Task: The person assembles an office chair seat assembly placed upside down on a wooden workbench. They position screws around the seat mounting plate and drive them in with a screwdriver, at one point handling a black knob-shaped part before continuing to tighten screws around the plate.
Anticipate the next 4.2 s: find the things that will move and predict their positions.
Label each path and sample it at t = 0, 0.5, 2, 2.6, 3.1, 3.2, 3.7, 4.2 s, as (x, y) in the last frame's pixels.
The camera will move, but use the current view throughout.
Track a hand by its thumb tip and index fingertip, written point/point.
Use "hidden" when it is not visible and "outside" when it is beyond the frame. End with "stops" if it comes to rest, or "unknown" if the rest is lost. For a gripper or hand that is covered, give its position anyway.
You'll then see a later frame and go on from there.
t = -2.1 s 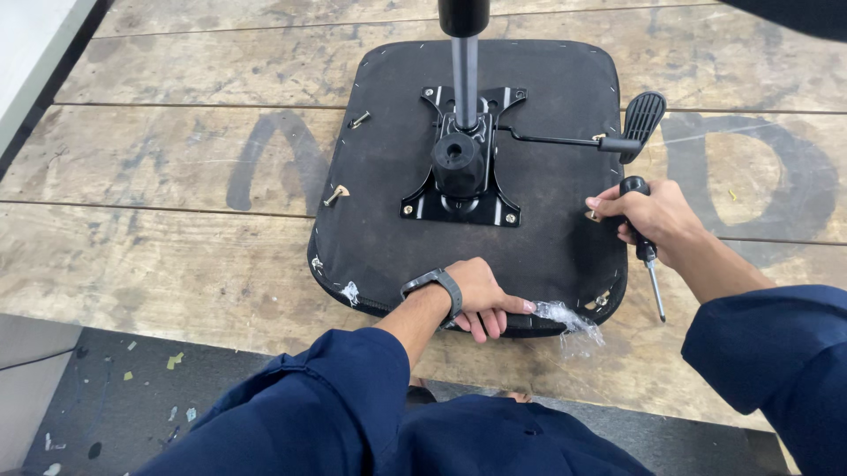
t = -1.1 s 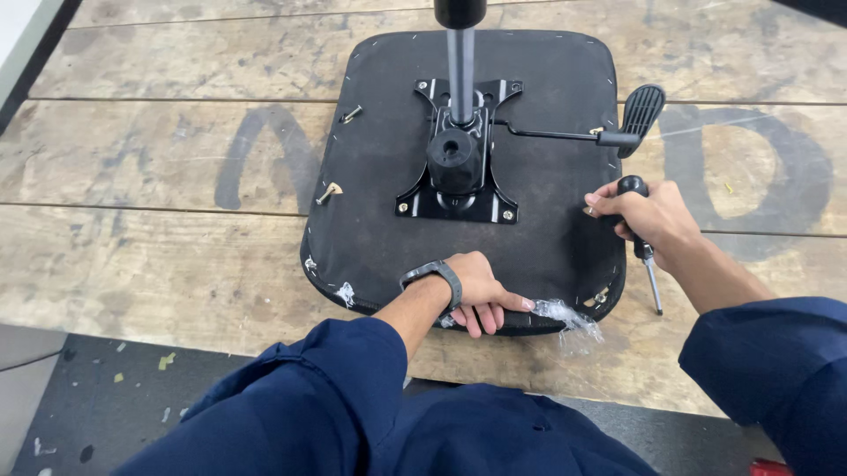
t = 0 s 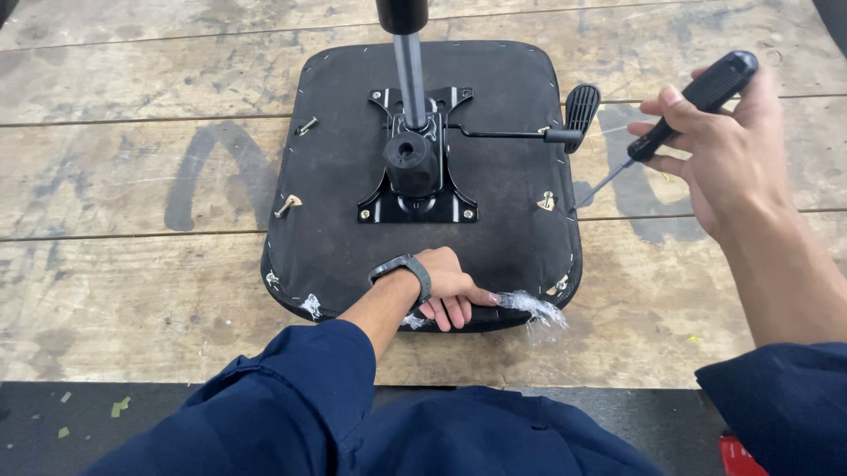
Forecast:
black-handled screwdriver: (664, 130) (635, 116) (608, 119) (606, 120) (606, 125) (605, 124) (610, 132) (609, 131)
right hand: (673, 92)/(702, 75) (636, 89)/(678, 63) (613, 90)/(629, 58) (615, 76)/(627, 48) (625, 68)/(631, 47) (629, 67)/(618, 46) (607, 75)/(630, 67) (595, 71)/(633, 72)

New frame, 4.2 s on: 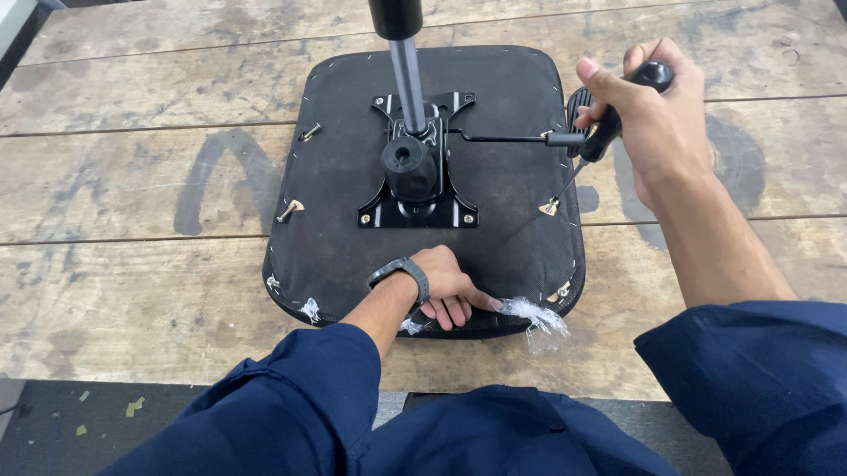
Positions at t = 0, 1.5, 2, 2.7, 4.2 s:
black-handled screwdriver: (605, 135) (591, 142) (579, 132) (592, 121) (591, 130)
right hand: (589, 73)/(628, 74) (560, 102)/(597, 98) (566, 100)/(581, 79) (593, 92)/(596, 55) (595, 81)/(592, 53)

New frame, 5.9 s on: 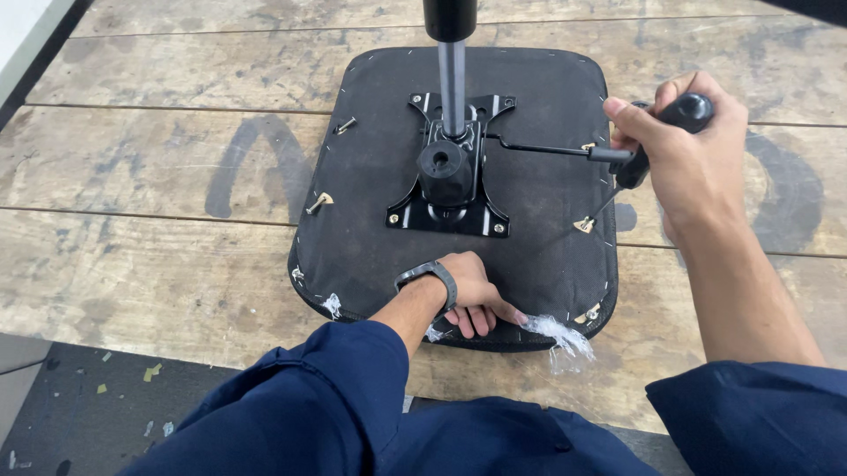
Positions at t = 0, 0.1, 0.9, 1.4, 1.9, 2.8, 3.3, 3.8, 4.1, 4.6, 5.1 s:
black-handled screwdriver: (639, 164) (639, 163) (617, 160) (626, 159) (603, 154) (637, 160) (638, 166) (627, 160) (634, 171) (626, 164) (621, 153)
right hand: (612, 103)/(657, 107) (613, 100)/(656, 107) (603, 115)/(615, 94) (596, 88)/(631, 102) (574, 111)/(601, 101) (625, 106)/(675, 100) (618, 112)/(666, 114) (618, 112)/(654, 110) (627, 94)/(657, 118) (608, 107)/(658, 103) (636, 101)/(633, 74)

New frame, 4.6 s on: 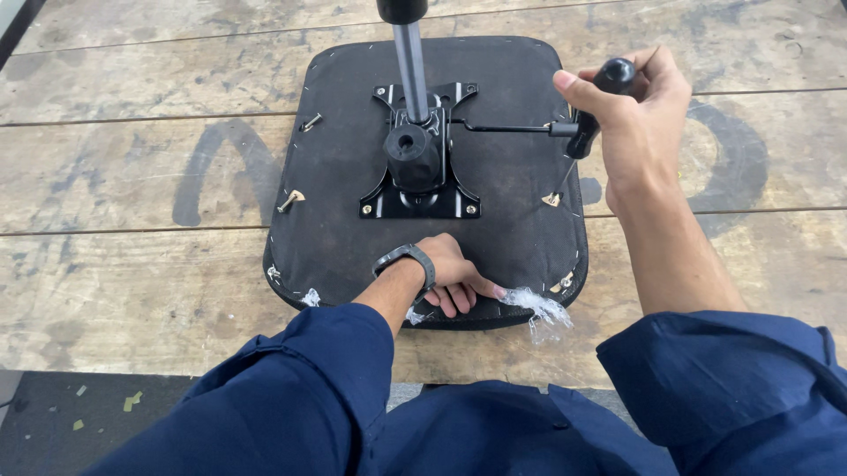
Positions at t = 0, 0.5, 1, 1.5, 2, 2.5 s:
right hand: (565, 79)/(610, 72) (590, 71)/(586, 48) (580, 56)/(611, 75) (558, 87)/(589, 68) (597, 85)/(599, 52) (568, 77)/(602, 75)

